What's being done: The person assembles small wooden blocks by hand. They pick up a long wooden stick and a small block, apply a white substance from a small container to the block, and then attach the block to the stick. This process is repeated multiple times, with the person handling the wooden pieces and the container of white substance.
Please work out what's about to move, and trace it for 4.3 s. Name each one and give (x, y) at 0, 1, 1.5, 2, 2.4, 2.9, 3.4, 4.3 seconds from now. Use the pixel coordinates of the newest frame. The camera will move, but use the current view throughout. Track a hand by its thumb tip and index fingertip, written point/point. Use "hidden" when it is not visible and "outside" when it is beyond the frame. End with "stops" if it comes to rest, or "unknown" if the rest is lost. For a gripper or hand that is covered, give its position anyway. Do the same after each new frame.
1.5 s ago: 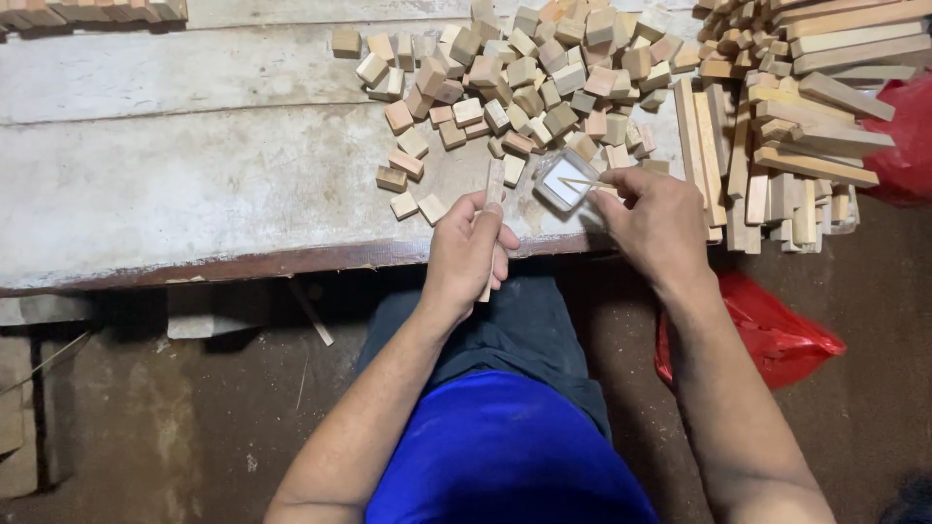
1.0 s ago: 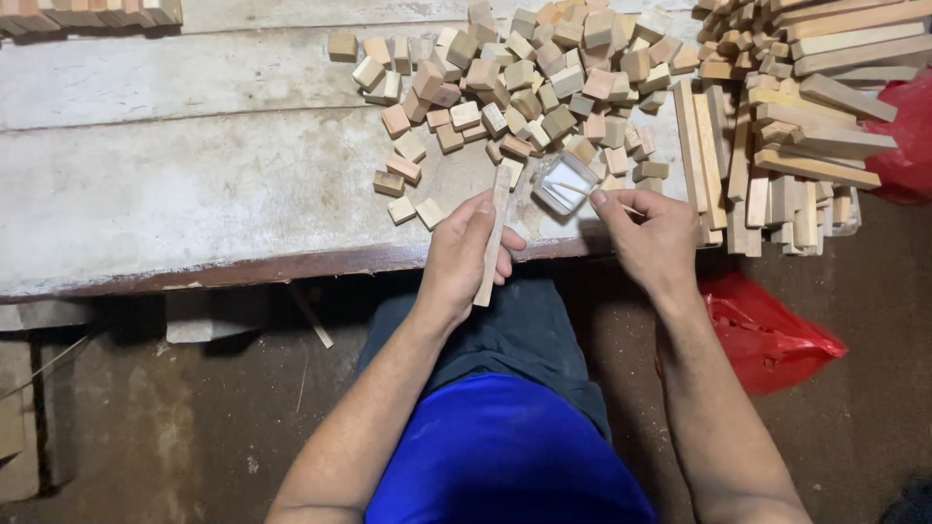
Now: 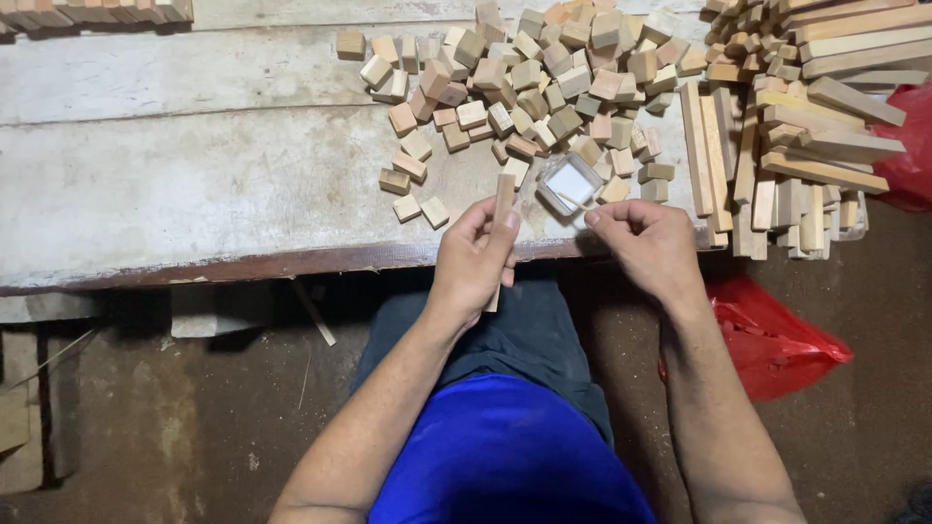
pinkish-brown wooden stick: (499, 242) (511, 251) (512, 250) (472, 198) (471, 201) (467, 201) (467, 207) (385, 218)
thin glue applicator stick: (591, 214) (580, 204) (584, 197) (520, 275) (519, 268) (563, 244) (596, 190) (592, 199)
left hand: (512, 214)/(513, 201) (512, 221)/(530, 209) (512, 220)/(529, 209) (460, 167)/(483, 153) (459, 171)/(481, 157) (455, 168)/(478, 156) (458, 177)/(479, 164) (367, 191)/(387, 176)
right hand: (592, 218)/(594, 214) (594, 205)/(592, 206) (599, 198)/(596, 200) (543, 279)/(540, 263) (542, 274)/(541, 253) (575, 251)/(577, 232) (602, 199)/(609, 183) (446, 176)/(430, 148)

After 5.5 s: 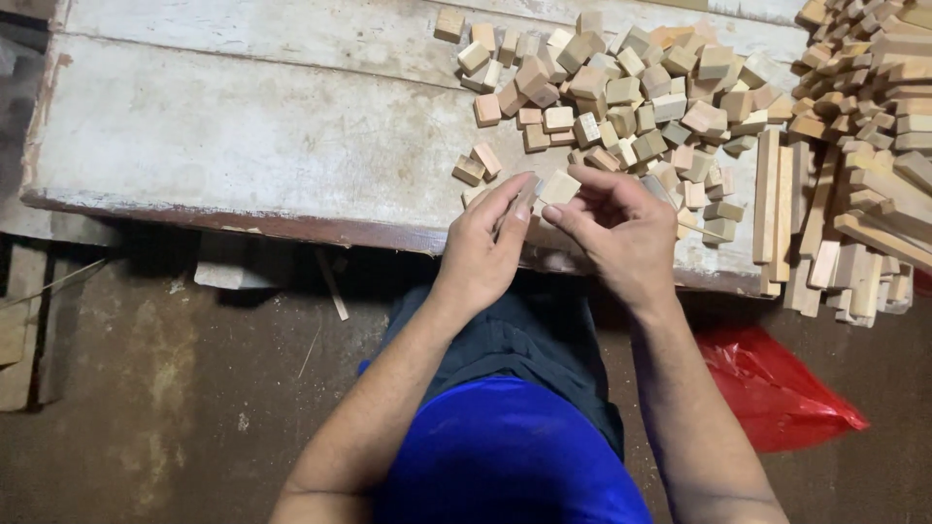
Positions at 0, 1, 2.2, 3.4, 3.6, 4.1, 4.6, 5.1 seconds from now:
pinkish-brown wooden stick: (508, 215) (523, 218) (532, 233) (535, 239) (535, 239) (539, 245) (531, 268) (533, 270)
small pale wooden block: (558, 189) (558, 206) (566, 211) (569, 211) (571, 213) (575, 218) (562, 196) (570, 206)
left hand: (524, 204)/(529, 169) (560, 240)/(541, 184) (564, 238)/(553, 195) (568, 239)/(558, 209) (568, 239)/(557, 211) (574, 245)/(566, 215) (542, 201)/(555, 212) (572, 232)/(562, 221)
right hand: (549, 210)/(576, 166) (567, 212)/(581, 181) (571, 214)/(569, 185) (575, 211)/(575, 186) (575, 213)/(572, 180) (575, 216)/(563, 198) (565, 181)/(568, 202) (566, 212)/(564, 212)

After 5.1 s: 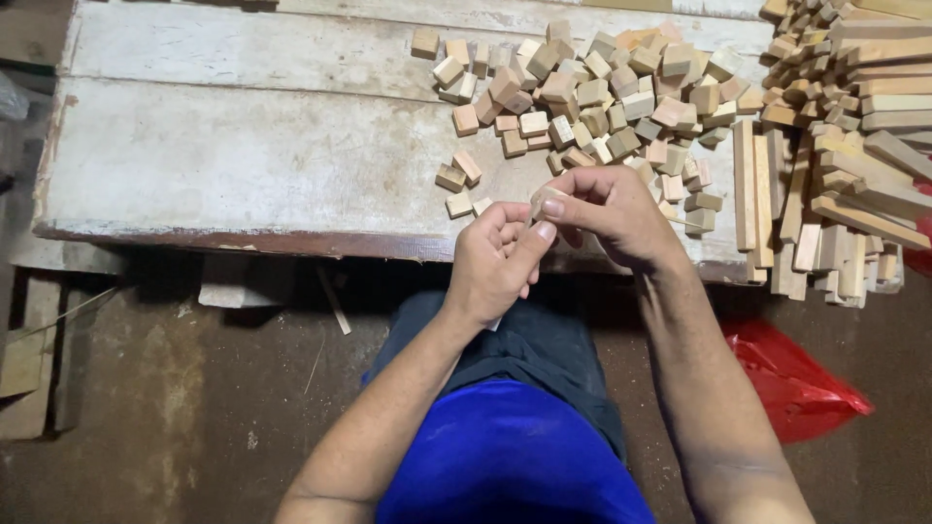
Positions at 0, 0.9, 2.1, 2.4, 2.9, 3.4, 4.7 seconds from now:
pinkish-brown wooden stick: (515, 268) (495, 231) (408, 240) (398, 229) (442, 240) (454, 255) (467, 259)
small pale wooden block: (546, 204) (459, 170) (422, 303) (417, 293) (433, 325) (438, 336) (444, 345)
small pale wooden block: (447, 71) (447, 71) (440, 59) (410, 88) (463, 188) (478, 210) (487, 220)
left hand: (548, 228)/(541, 219) (485, 207)/(481, 196) (413, 223)/(409, 186) (395, 206)/(392, 176) (455, 222)/(460, 187) (492, 238)/(473, 192) (502, 240)/(492, 211)
right hand: (541, 209)/(541, 209) (507, 246)/(509, 238) (449, 92)/(438, 58) (434, 81)/(428, 80) (487, 192)/(477, 176) (505, 217)/(495, 201) (498, 229)/(487, 207)

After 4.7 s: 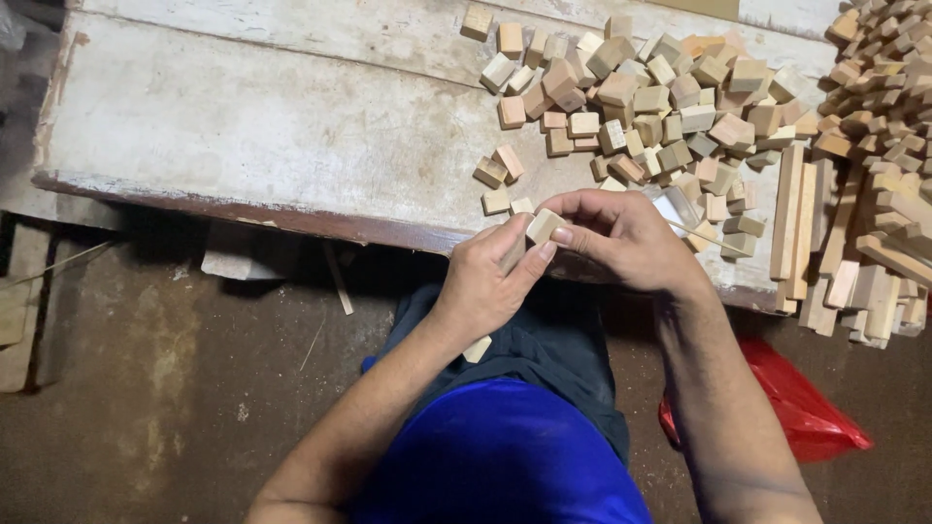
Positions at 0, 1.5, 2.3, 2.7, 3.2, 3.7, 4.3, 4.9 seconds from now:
pinkish-brown wooden stick: (508, 262) (520, 305) (520, 308) (519, 304) (519, 303) (523, 267) (476, 194) outside
small pale wooden block: (476, 349) (501, 385) (505, 392) (505, 386) (509, 384) (519, 341) (487, 273) outside
small pale wooden block: (543, 227) (555, 239) (556, 244) (554, 235) (554, 231) (542, 193) (465, 106) outside
left hand: (550, 247)/(540, 215) (539, 237)/(557, 259) (532, 247)/(564, 248) (531, 239)/(561, 245) (532, 237)/(564, 241) (521, 226)/(552, 229) (456, 148)/(491, 142) (358, 18)/(352, 13)
right hand: (547, 235)/(535, 209) (553, 240)/(545, 239) (547, 242)/(541, 239) (544, 242)/(532, 234) (542, 235)/(532, 227) (579, 178)/(561, 184) (484, 199)/(491, 210) outside

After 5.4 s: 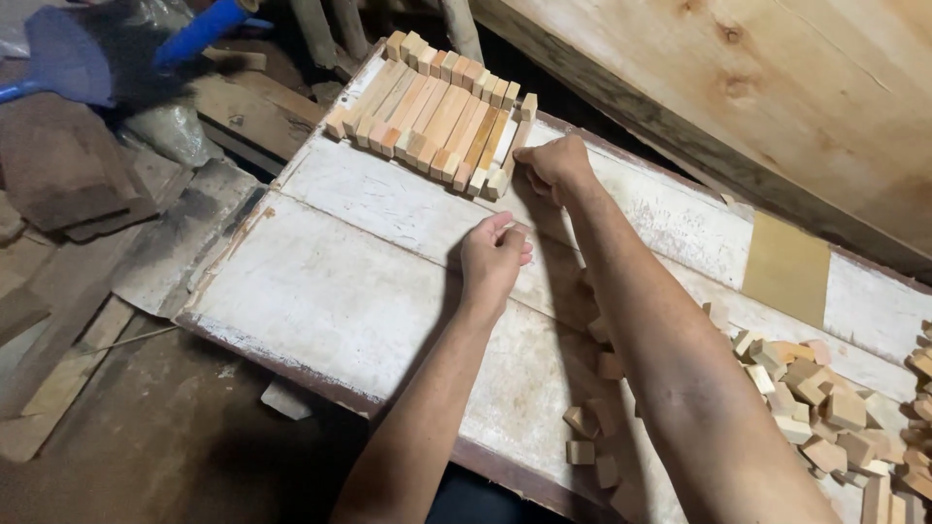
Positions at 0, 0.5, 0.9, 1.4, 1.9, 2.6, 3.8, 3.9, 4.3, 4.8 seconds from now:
pinkish-brown wooden stick: (514, 147) (514, 147) (504, 142) (496, 154) stops
light tan wooden stick: (877, 499) (877, 499) (877, 499) (877, 499) (877, 499) (877, 499) (877, 499) (877, 499) (877, 499) outside
left hand: (521, 230)/(511, 218) (523, 229)/(515, 217) (523, 229)/(518, 218) (547, 241)/(549, 228) (671, 433)/(667, 407) outside/(745, 512) outside outside outside outside
right hand: (521, 151)/(531, 165) (515, 149)/(527, 160) (508, 147)/(517, 158) (554, 170)/(567, 191) (773, 469)/(770, 457) outside outside outside outside outside

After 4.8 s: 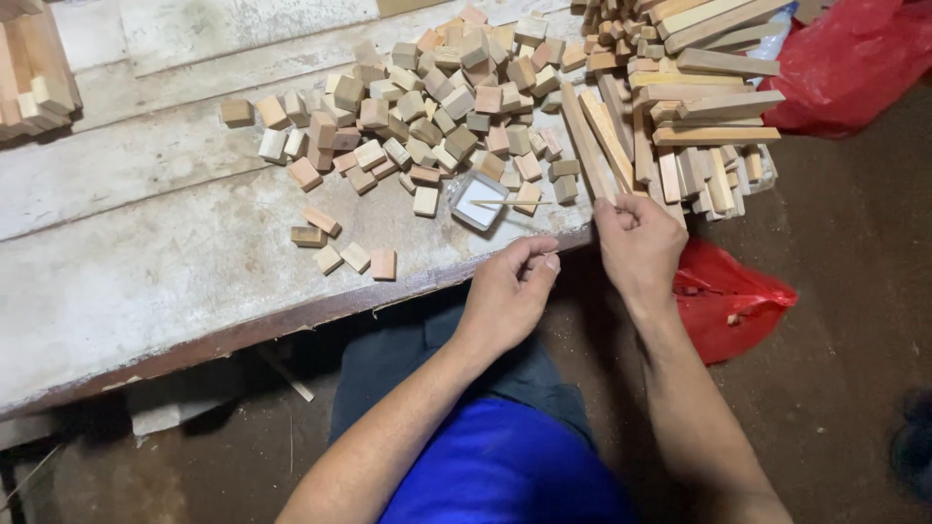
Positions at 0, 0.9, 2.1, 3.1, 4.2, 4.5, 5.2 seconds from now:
thin glue applicator stick: (514, 202) (511, 199) (492, 216) (462, 312) (512, 214) (503, 195) hidden
light tan wooden stick: (588, 146) (420, 273) (437, 281) (402, 236) (376, 249) (383, 256) (368, 266)
left hand: (548, 262)/(554, 248) (393, 246)/(413, 228) (419, 257)/(439, 236) (363, 217)/(389, 197) (331, 228)/(361, 206) (346, 235)/(369, 215) (328, 244)/(348, 225)
right hand: (604, 202)/(613, 198) (515, 214)/(514, 193) (500, 221)/(501, 226) (467, 322)/(462, 311) (517, 227)/(519, 213) (505, 203)/(505, 192) (403, 157)/(415, 145)

